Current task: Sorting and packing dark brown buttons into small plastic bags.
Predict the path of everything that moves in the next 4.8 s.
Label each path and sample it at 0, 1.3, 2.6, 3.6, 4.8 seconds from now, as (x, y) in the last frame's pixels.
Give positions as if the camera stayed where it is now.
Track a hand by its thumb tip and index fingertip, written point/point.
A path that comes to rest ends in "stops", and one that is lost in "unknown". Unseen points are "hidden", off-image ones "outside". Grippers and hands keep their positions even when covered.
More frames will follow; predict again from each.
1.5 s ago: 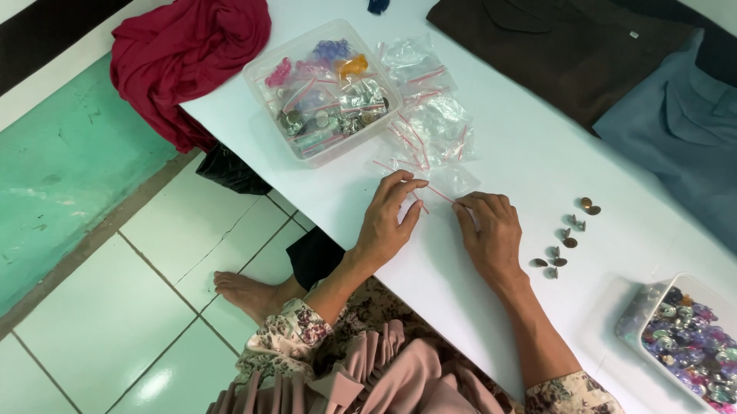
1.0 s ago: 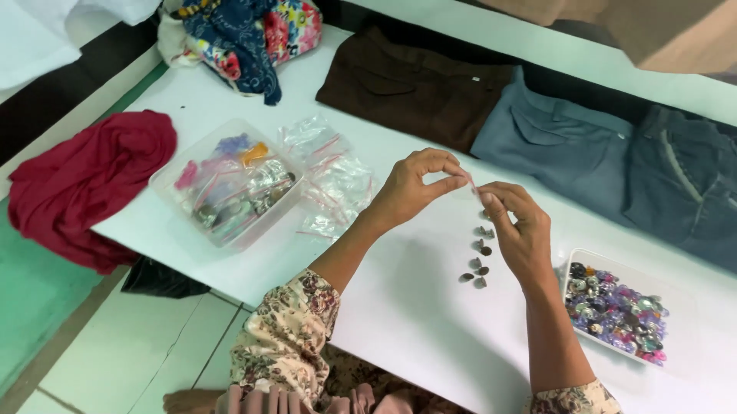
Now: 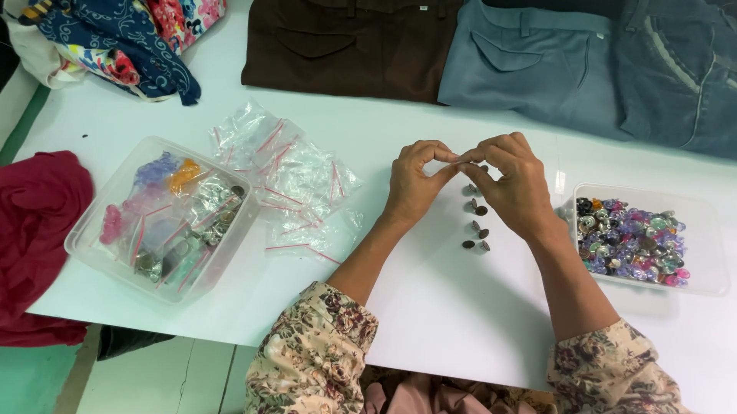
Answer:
small clear zip bag with red seal: (457, 166) (439, 176) stops
pair of dark brown buttons: hidden hidden (471, 167) (427, 182) hidden
left hand: (460, 167)/(455, 166) (457, 201)/(449, 162) stops
right hand: (466, 167)/(463, 159) (475, 190)/(442, 176) (474, 173)/(468, 158) (483, 191)/(474, 179) (467, 183)/(460, 172)

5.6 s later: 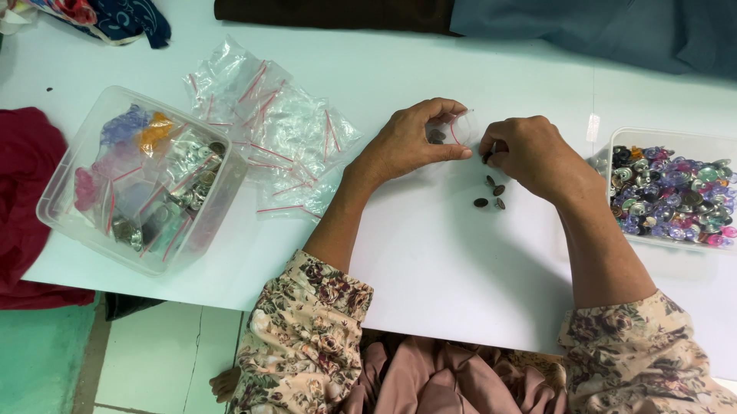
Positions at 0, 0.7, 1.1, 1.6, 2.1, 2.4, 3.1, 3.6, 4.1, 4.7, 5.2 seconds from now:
small clear zip bag with red seal: (451, 130) (453, 132) (455, 134) (454, 135) (455, 135) (455, 136) (456, 136) (455, 139) (470, 144) (503, 154) (492, 151)
pair of dark brown buttons: (491, 153) (482, 128) (445, 142) hidden hidden hidden hidden hidden hidden hidden hidden
pair of dark brown buttons: (495, 186) (495, 186) (495, 186) (493, 182) (492, 179) (492, 153) (453, 141) hidden hidden hidden hidden
pair of dark brown buttons: (489, 204) (489, 204) (489, 204) (489, 204) (489, 204) (489, 204) (489, 204) (488, 195) (476, 150) hidden hidden
left hand: (471, 161)/(462, 113) (471, 160)/(466, 117) (471, 163)/(469, 123) (469, 161)/(466, 122) (468, 162)/(467, 122) (469, 163)/(468, 124) (471, 162)/(468, 127) (470, 164)/(468, 128) (490, 181)/(490, 134) (471, 89)/(494, 104) (481, 164)/(489, 108)
right hand: (497, 162)/(488, 154) (490, 133)/(480, 128) (497, 159)/(490, 155) (510, 180)/(490, 190) (511, 178)/(492, 191) (500, 153)/(486, 155) (502, 189)/(496, 171) (480, 205)/(472, 197) (504, 147)/(502, 129) (515, 149)/(520, 141) (504, 150)/(508, 145)

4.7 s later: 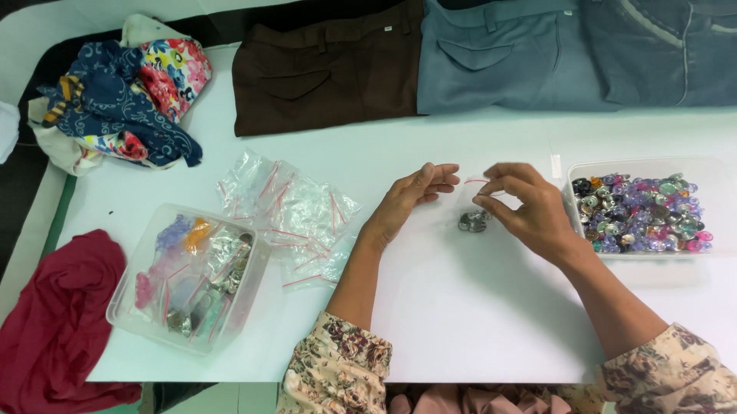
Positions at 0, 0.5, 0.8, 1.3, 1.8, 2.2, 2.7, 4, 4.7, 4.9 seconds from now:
small clear zip bag with red seal: (473, 205) (463, 201) (456, 200) (466, 184) (477, 199) (474, 193) (467, 186) (421, 213) (70, 330) (122, 311)
left hand: (430, 164)/(456, 168) (456, 216)/(455, 170) (461, 228)/(462, 183) (467, 206)/(460, 190) (468, 213)/(469, 175) (470, 208)/(469, 193) (471, 192)/(465, 185) (413, 203)/(418, 205) (60, 328)/(63, 322) (167, 325)/(158, 320)
right hand: (482, 199)/(484, 193) (474, 201)/(474, 197) (473, 199)/(472, 194) (477, 205)/(491, 164) (478, 205)/(475, 198) (481, 200)/(479, 197) (479, 209)/(478, 190) (443, 206)/(444, 216) (104, 292)/(87, 297) (166, 292)/(152, 299)

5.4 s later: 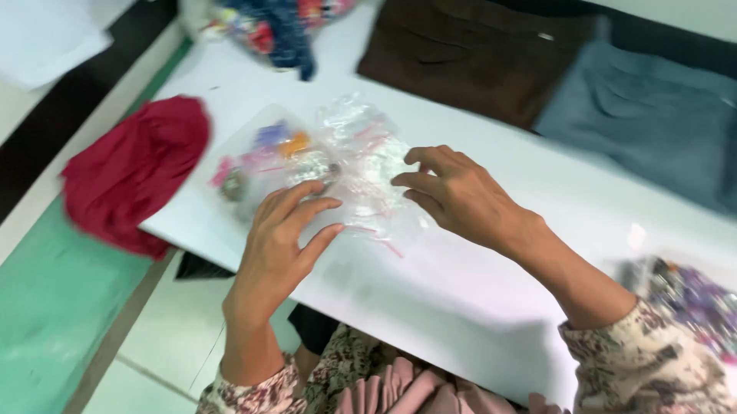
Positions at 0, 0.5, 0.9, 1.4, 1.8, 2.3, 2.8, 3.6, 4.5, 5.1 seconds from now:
left hand: (340, 227)/(337, 202) (656, 314)/(671, 293) (636, 285)/(650, 275) (701, 312)/(736, 280) (625, 292)/(644, 282) (694, 304)/(710, 283) (627, 316)/(659, 282) (699, 301)/(731, 277) (736, 291)/(736, 290) (708, 284)/outside
right hand: (410, 190)/(401, 182) (730, 325)/(734, 296) (680, 332)/(720, 282) outside (689, 335)/(726, 284) (722, 328)/(709, 288) (720, 334)/(727, 296) (722, 326)/(717, 290) outside/(736, 295) outside

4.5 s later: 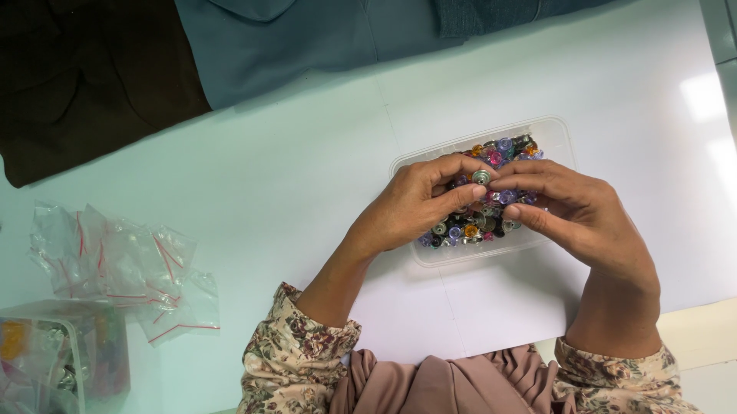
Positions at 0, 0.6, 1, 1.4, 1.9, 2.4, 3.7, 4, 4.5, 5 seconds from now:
silver metal button: hidden hidden hidden hidden hidden (470, 200) (356, 239) (285, 233) (276, 225) (275, 225)
silver metal button: hidden hidden hidden hidden hidden hidden (394, 229) (308, 242) (290, 219) (286, 222)
left hand: (482, 190)/(493, 175) (466, 186)/(494, 177) (466, 186)/(496, 176) (467, 225)/(476, 199) (467, 189)/(470, 191) (470, 193)/(468, 197) (346, 242)/(355, 232) (271, 243)/(278, 231) (263, 228)/(266, 219) (261, 232)/(263, 220)
right hand: (510, 211)/(494, 183) (519, 203)/(504, 184) (525, 200)/(509, 182) (507, 212)/(496, 202) (503, 205)/(493, 195) (504, 209)/(489, 194) (398, 235)/(394, 233) (309, 246)/(303, 250) (291, 225)/(292, 230) (291, 231)/(283, 233)

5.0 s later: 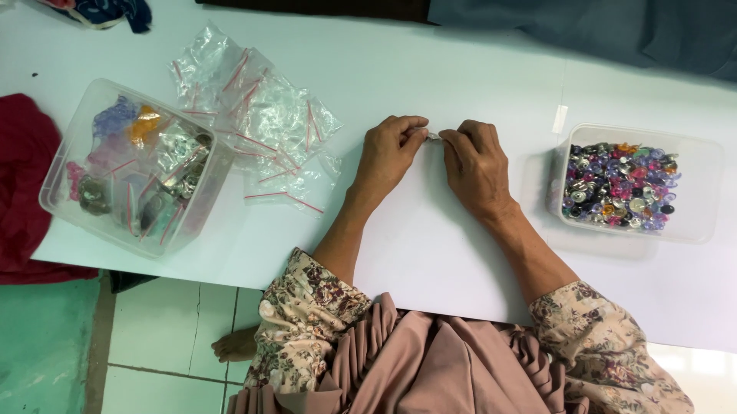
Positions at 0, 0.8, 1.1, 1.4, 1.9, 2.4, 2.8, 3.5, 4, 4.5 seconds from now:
silver metal button: hidden hidden hidden hidden hidden (578, 171) (483, 162) (422, 158) stops
silver metal button: hidden hidden hidden hidden (588, 181) (608, 174) (543, 182) (435, 156) stops
left hand: (423, 132)/(424, 123) (580, 182)/(582, 178) (567, 180)/(564, 179) (559, 187)/(557, 178) (560, 194)/(562, 185) (572, 174)/(590, 165) (477, 167)/(494, 150) (416, 161)/(425, 147) (409, 167)/(425, 143) (474, 165)/(487, 156)
right hand: (452, 142)/(446, 139) (616, 193)/(613, 185) (587, 184)/(592, 178) (589, 182)/(596, 177) (604, 178)/(609, 173) (622, 172)/(624, 167) (557, 189)/(556, 176) (442, 158)/(442, 154) (439, 159)/(440, 150) (499, 206)/(497, 192)

